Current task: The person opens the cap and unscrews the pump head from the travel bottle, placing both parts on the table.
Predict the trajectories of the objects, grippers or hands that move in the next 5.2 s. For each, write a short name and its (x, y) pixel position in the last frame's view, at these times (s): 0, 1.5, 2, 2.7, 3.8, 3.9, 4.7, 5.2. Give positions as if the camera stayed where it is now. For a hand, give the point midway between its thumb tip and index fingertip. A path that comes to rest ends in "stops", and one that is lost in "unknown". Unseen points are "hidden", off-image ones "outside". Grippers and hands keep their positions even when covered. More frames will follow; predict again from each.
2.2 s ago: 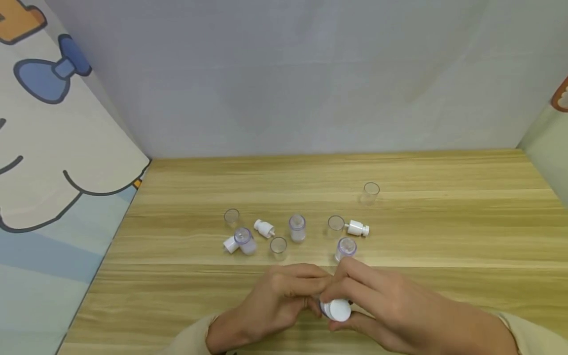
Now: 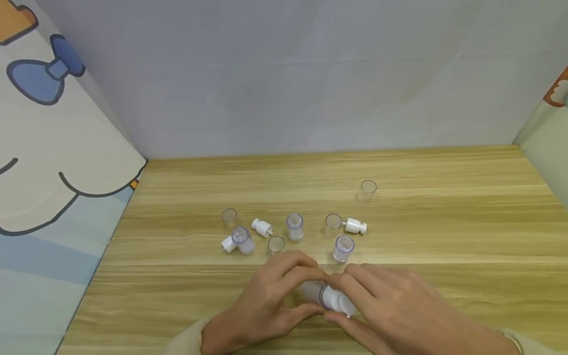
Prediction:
white pump head: (339, 302) (343, 294) (338, 287) (339, 284) (336, 284) (335, 285) (343, 281) (337, 280)
clear travel bottle: (313, 291) (314, 288) (308, 281) (307, 277) (306, 285) (306, 288) (308, 278) (306, 280)
left hand: (322, 288) (321, 284) (316, 277) (313, 270) (313, 279) (312, 282) (314, 273) (311, 274)
right hand: (320, 293) (331, 287) (329, 286) (327, 270) (330, 284) (329, 287) (327, 273) (327, 279)

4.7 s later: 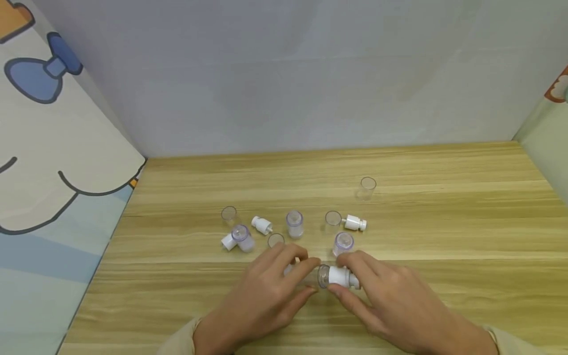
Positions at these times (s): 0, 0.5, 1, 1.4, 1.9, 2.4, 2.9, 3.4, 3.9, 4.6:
white pump head: (343, 278) (337, 277) (339, 277) (346, 274) (352, 252) (361, 224) (372, 208) stops
left hand: (313, 270) (311, 271) (312, 272) (310, 272) (306, 273) (304, 273) stops
right hand: (326, 271) (326, 276) (333, 275) (336, 272) (341, 252) (349, 226) (359, 208) stops

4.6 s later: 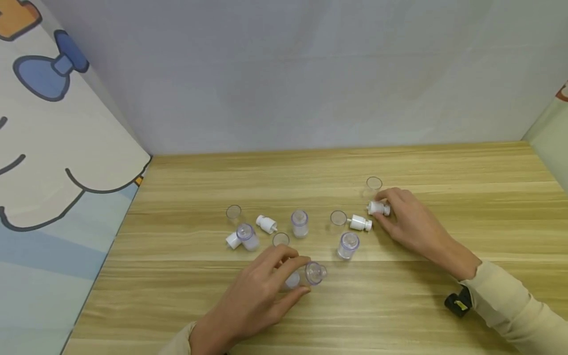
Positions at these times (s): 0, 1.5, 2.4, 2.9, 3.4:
clear travel bottle: (304, 276) (243, 187) (228, 179) (229, 186) (229, 187)
left hand: (306, 270) (244, 188) (229, 177) (228, 183) (229, 184)
right hand: (367, 206) (397, 213) (400, 213) (404, 213) (408, 214)

